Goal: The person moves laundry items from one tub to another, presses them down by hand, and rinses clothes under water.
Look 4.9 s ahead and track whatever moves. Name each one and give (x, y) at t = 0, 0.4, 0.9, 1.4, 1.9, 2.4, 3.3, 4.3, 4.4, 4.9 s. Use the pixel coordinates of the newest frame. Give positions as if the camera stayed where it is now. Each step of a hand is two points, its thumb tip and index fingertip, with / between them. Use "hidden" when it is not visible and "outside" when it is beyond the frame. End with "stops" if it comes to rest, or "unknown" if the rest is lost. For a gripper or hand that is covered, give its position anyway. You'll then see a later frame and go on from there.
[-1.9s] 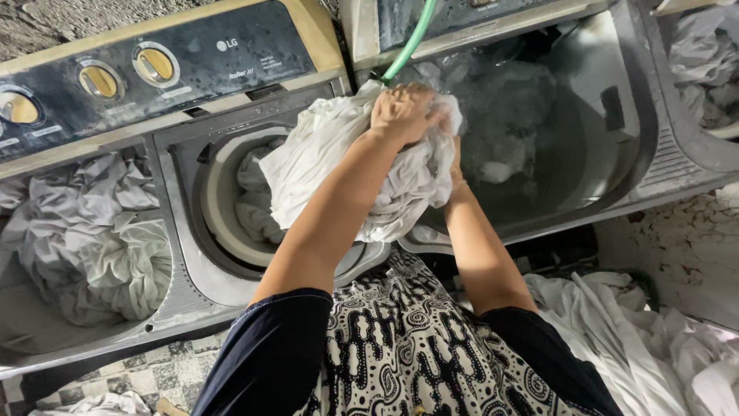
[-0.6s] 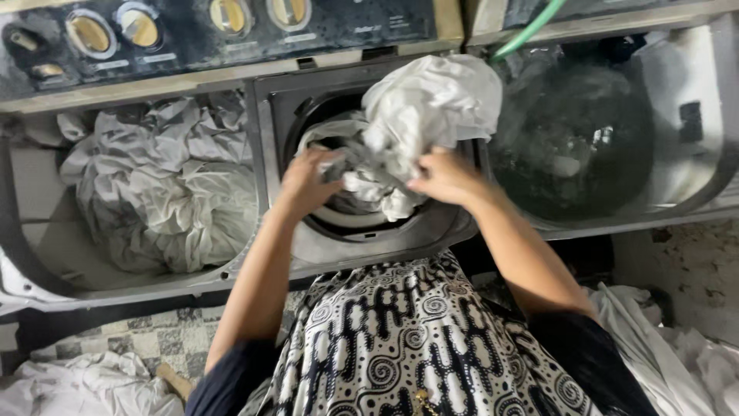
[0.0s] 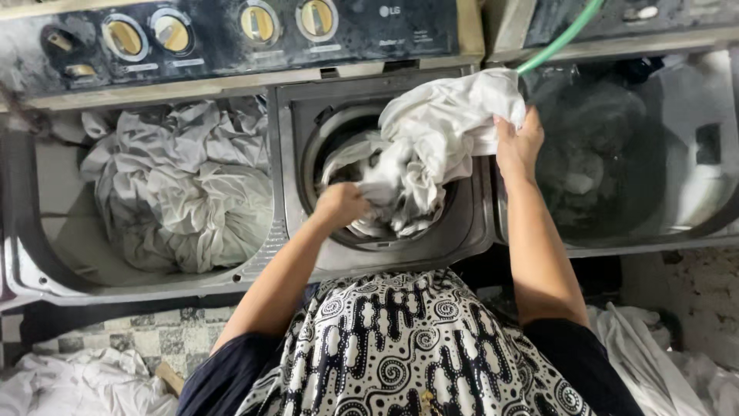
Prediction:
wet white sheet: (421, 144) (385, 155) (377, 165) (372, 177) (369, 158) (366, 164) (394, 153) stops
wet white sheet: (583, 133) (583, 133) (583, 133) (583, 133) (583, 133) (583, 133) (583, 133) (575, 123) (562, 120) (598, 132)
left hand: (365, 202)/(360, 198) (343, 211)/(332, 212) (383, 129)/(365, 133) (361, 156)/(347, 169) (356, 197)/(352, 187) (364, 220)/(357, 215) (352, 209)/(368, 198) (377, 203)/(369, 179) (379, 204)/(371, 180) (490, 182)/(490, 141)
right hand: (498, 114)/(512, 102) (396, 197)/(388, 169) (394, 182)/(392, 162) (400, 182)/(401, 170) (390, 187)/(382, 164) (388, 214)/(388, 213) (332, 237)/(303, 266) (565, 179)/(578, 160) (563, 175)/(571, 164) (556, 173)/(556, 169)

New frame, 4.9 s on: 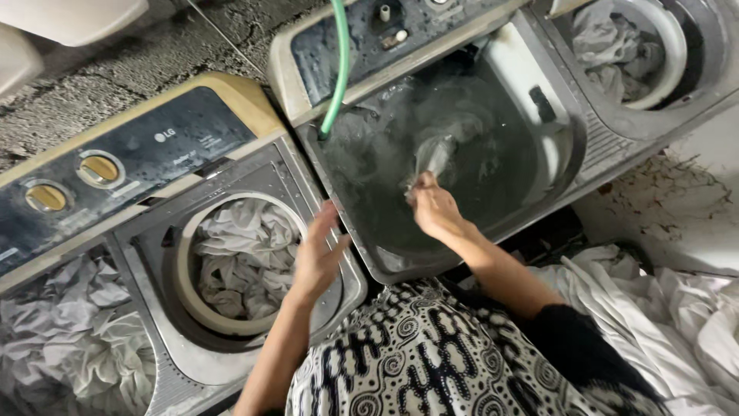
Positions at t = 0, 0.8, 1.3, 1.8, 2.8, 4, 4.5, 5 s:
wet white sheet: (427, 153) (389, 203) (301, 231) (342, 232) (355, 234) (336, 213) (351, 227) (301, 237)
left hand: (349, 240)/(330, 208) (351, 233)/(360, 217) (216, 265)/(236, 237) (237, 295)/(248, 286) (343, 250)/(327, 230) (358, 196)/(310, 159) (358, 214)/(325, 190) (262, 257)/(238, 243)
right hand: (414, 199)/(413, 195) (409, 221)/(416, 170) (392, 193)/(401, 181) (271, 258)/(259, 255) (401, 182)/(404, 169) (427, 221)/(423, 165) (394, 204)/(401, 178) (355, 207)/(343, 193)

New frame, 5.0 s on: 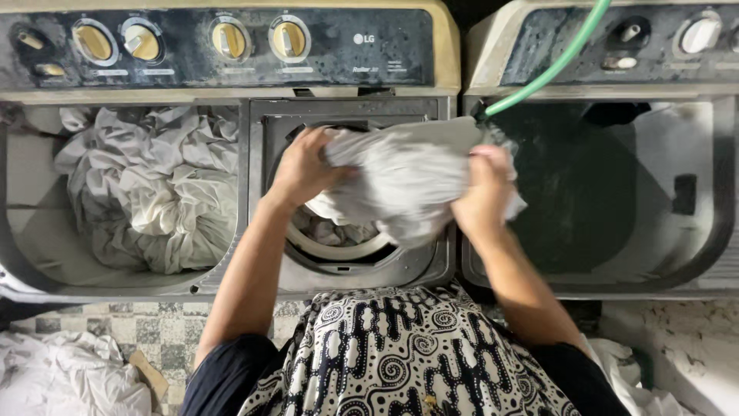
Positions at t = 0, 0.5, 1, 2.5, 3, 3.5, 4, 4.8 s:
wet white sheet: (404, 179) (417, 187) (422, 166) (405, 163) (406, 172) (428, 167) (422, 178) (428, 170)
left hand: (355, 176)/(338, 149) (358, 206)/(335, 150) (363, 206)/(352, 152) (484, 179)/(485, 145) (471, 172)/(479, 151) (510, 218)/(530, 116) (465, 183)/(485, 147) (506, 231)/(533, 126)
right hand: (468, 179)/(469, 160) (505, 220)/(528, 175) (449, 196)/(470, 160) (506, 196)/(530, 159) (456, 182)/(467, 154) (570, 182)/(579, 158) (554, 182)/(551, 188) (599, 152)/(558, 148)

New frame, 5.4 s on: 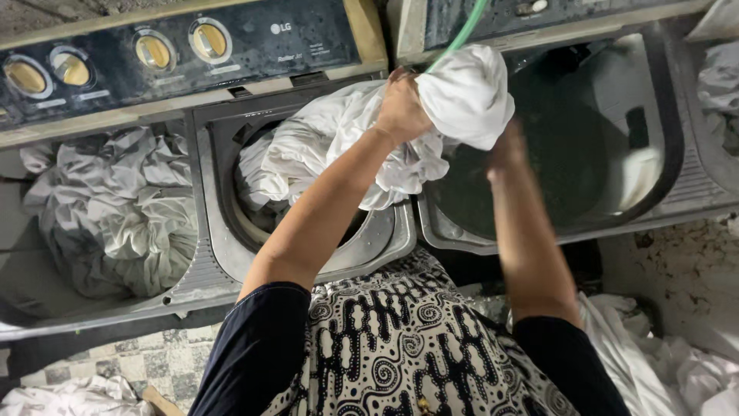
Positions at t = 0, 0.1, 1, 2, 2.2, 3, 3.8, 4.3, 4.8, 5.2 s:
wet white sheet: (381, 139) (376, 140) (359, 154) (381, 146) (396, 143) (321, 157) (347, 160) (381, 182) (380, 180) (381, 168)
left hand: (445, 108)/(441, 90) (446, 113)/(441, 90) (479, 129)/(457, 93) (337, 154)/(335, 144) (345, 167)/(348, 158) (314, 210)/(291, 186) (353, 211)/(339, 192) (385, 219)/(381, 207) (378, 204)/(372, 191) (358, 169)/(350, 162)
right hand: (484, 86)/(480, 80) (448, 91)/(445, 84) (446, 113)/(457, 91) (464, 143)/(489, 108) (474, 128)/(504, 89) (368, 195)/(354, 145) (368, 170)/(372, 164) (360, 147)/(364, 129) (354, 153)/(357, 134) (390, 192)/(396, 161)

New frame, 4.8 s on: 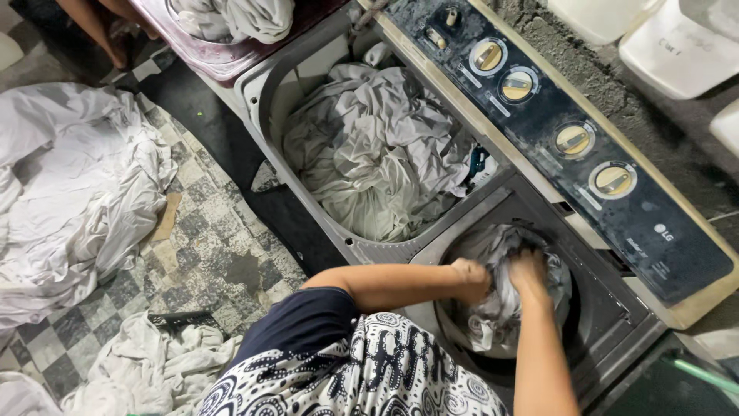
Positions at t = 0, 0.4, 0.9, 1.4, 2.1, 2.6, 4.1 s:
wet white sheet: (506, 289) (517, 284) (504, 273) (494, 257) (497, 271) (489, 281) (526, 238)
left hand: (478, 298)/(484, 285) (496, 262)/(497, 251) (481, 267)/(479, 259) (453, 266)/(451, 260) (474, 245)/(503, 231) (470, 257)/(495, 233) (495, 296)/(477, 268)
right hand: (510, 251)/(525, 243) (498, 302)/(527, 291) (519, 290)/(521, 287) (505, 287)/(512, 286) (510, 289)/(515, 281) (482, 292)/(491, 291) (527, 296)/(538, 279)

